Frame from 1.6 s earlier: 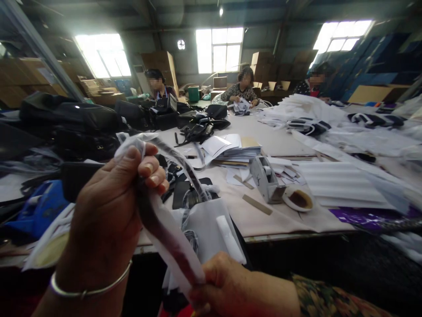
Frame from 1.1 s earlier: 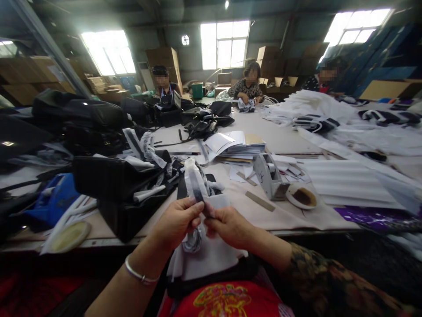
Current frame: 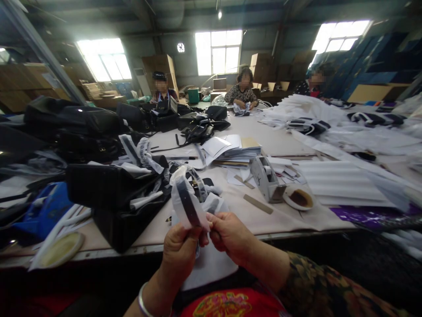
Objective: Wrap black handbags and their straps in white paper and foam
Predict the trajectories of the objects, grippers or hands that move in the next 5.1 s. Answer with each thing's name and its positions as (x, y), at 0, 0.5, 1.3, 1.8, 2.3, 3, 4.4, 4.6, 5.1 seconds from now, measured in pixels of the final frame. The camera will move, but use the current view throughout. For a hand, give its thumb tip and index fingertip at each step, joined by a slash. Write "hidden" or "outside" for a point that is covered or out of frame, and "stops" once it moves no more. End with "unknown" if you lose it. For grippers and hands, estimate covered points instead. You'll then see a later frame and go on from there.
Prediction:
black strap in white paper sleeve: (188, 201) (177, 201) (205, 216) (211, 203) (175, 219) (206, 206) (201, 211) (198, 208) (196, 217)
left hand: (200, 227)/(206, 228) (190, 221)/(194, 226) (176, 148)/(172, 144) (193, 191)/(203, 205) (204, 231)/(207, 229) (211, 231)/(210, 239) (213, 247)/(213, 247) (203, 228)/(204, 233) (204, 240)/(207, 249)
right hand: (205, 212)/(209, 232) (214, 216)/(211, 220) (234, 292)/(256, 292) (216, 243)/(222, 263) (216, 203)/(216, 226) (212, 224)/(214, 232) (206, 239)/(215, 247) (209, 240)/(212, 246) (205, 242)/(213, 249)

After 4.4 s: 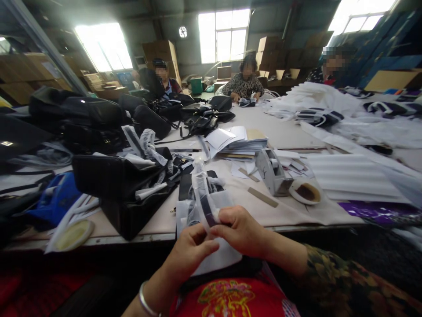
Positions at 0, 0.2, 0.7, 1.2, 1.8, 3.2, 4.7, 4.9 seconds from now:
black strap in white paper sleeve: (205, 203) (202, 200) (201, 208) (208, 208) (203, 208) (204, 203) (214, 206) (214, 207)
white foam piece: hidden hidden hidden hidden hidden hidden (229, 222) (237, 227)
left hand: (218, 238)/(218, 238) (207, 220)/(208, 224) (209, 231)/(212, 239) (214, 229)/(217, 235) (207, 225)/(207, 231) (200, 205)/(203, 216) (219, 212)/(219, 223) (220, 216)/(220, 226)
right hand: (211, 230)/(219, 238) (214, 231)/(216, 236) (210, 233)/(218, 239) (208, 226)/(210, 231) (215, 230)/(214, 228) (208, 218)/(218, 219) (229, 232)/(238, 237) (234, 231)/(234, 233)

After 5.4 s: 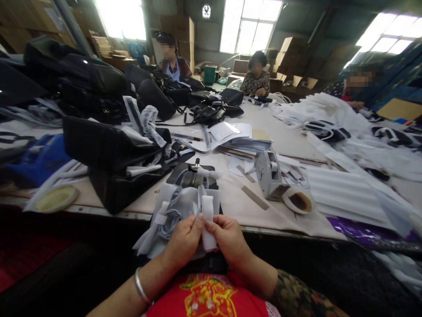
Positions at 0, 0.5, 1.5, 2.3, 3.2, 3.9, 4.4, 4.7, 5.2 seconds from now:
black handbag covered in white paper: (186, 207) (186, 207) (186, 207) (189, 211) (176, 214) (164, 222) (171, 217) stops
black strap in white paper sleeve: (199, 207) (200, 206) (196, 206) (205, 206) (194, 211) (187, 213) (188, 212) (186, 206) (187, 206)
white foam piece: (208, 220) (209, 217) (207, 219) (201, 223) (201, 231) (193, 235) (193, 232) (190, 243) (191, 238)
brown cardboard strip: (255, 197) (255, 197) (249, 192) (221, 226) (208, 237) hidden hidden hidden hidden
left hand: (204, 216)/(204, 230) (210, 224)/(207, 231) (207, 219)/(203, 228) (211, 215)/(206, 228) (207, 232)/(208, 240) (196, 234)/(202, 246) (198, 231)/(201, 248) (201, 231)/(200, 248) (197, 236)/(200, 243)
right hand: (205, 219)/(205, 225) (212, 221)/(211, 216) (252, 196)/(254, 196) (224, 233)/(224, 243) (211, 238)/(199, 235) (191, 232)/(192, 236) (210, 234)/(201, 234) (192, 243)/(199, 244) (192, 238)/(200, 241)

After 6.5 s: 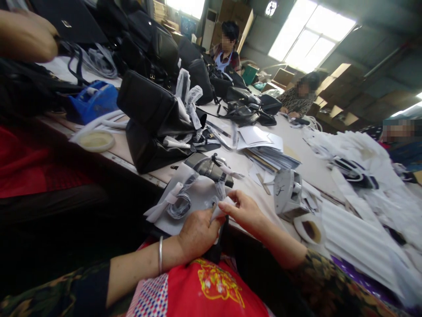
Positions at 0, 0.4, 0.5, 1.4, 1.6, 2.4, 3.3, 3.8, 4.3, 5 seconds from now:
white foam piece: (223, 210) (222, 209) (222, 209) (218, 226) (217, 224) (221, 213) stops
right hand: (218, 204)/(226, 200) (216, 205)/(219, 197) (215, 206)/(219, 197) (220, 215)/(223, 220) (219, 221)/(223, 223) (223, 226)/(215, 218) (226, 216)/(225, 225) (225, 215)/(224, 223) (309, 195)/(306, 199) (301, 215)/(303, 220)

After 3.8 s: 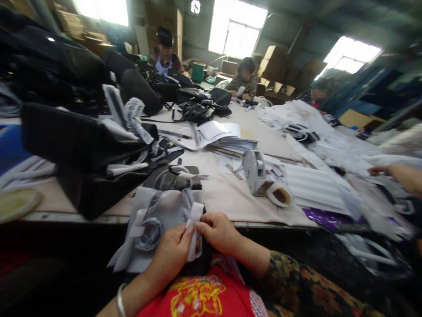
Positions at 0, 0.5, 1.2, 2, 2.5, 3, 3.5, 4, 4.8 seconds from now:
white foam piece: (194, 225) (195, 223) (196, 223) (198, 219) (199, 217) (198, 217) (193, 225) (193, 225) (197, 213)
right hand: (198, 224)/(200, 232) (270, 169)/(269, 173) (269, 190)/(271, 194) (195, 220)/(205, 231) (198, 225)/(206, 235) (200, 225)/(201, 227) (198, 222)/(199, 226) (202, 218)/(199, 221) (189, 217)/(194, 226)

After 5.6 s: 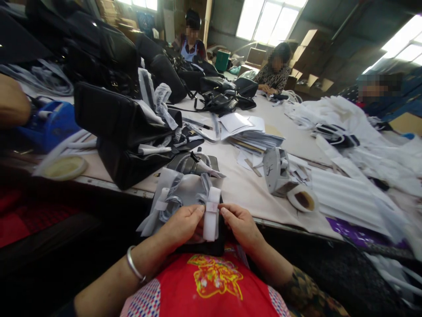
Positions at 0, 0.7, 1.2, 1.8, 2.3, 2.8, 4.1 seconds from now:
piece of clear tape: hidden hidden (297, 174) (253, 181) (211, 204) stops
right hand: (220, 210)/(216, 210) (285, 174)/(281, 174) (296, 175)/(295, 179) (255, 199)/(255, 207) (214, 207)/(218, 215) (215, 208)/(220, 218) (217, 206)/(219, 213)

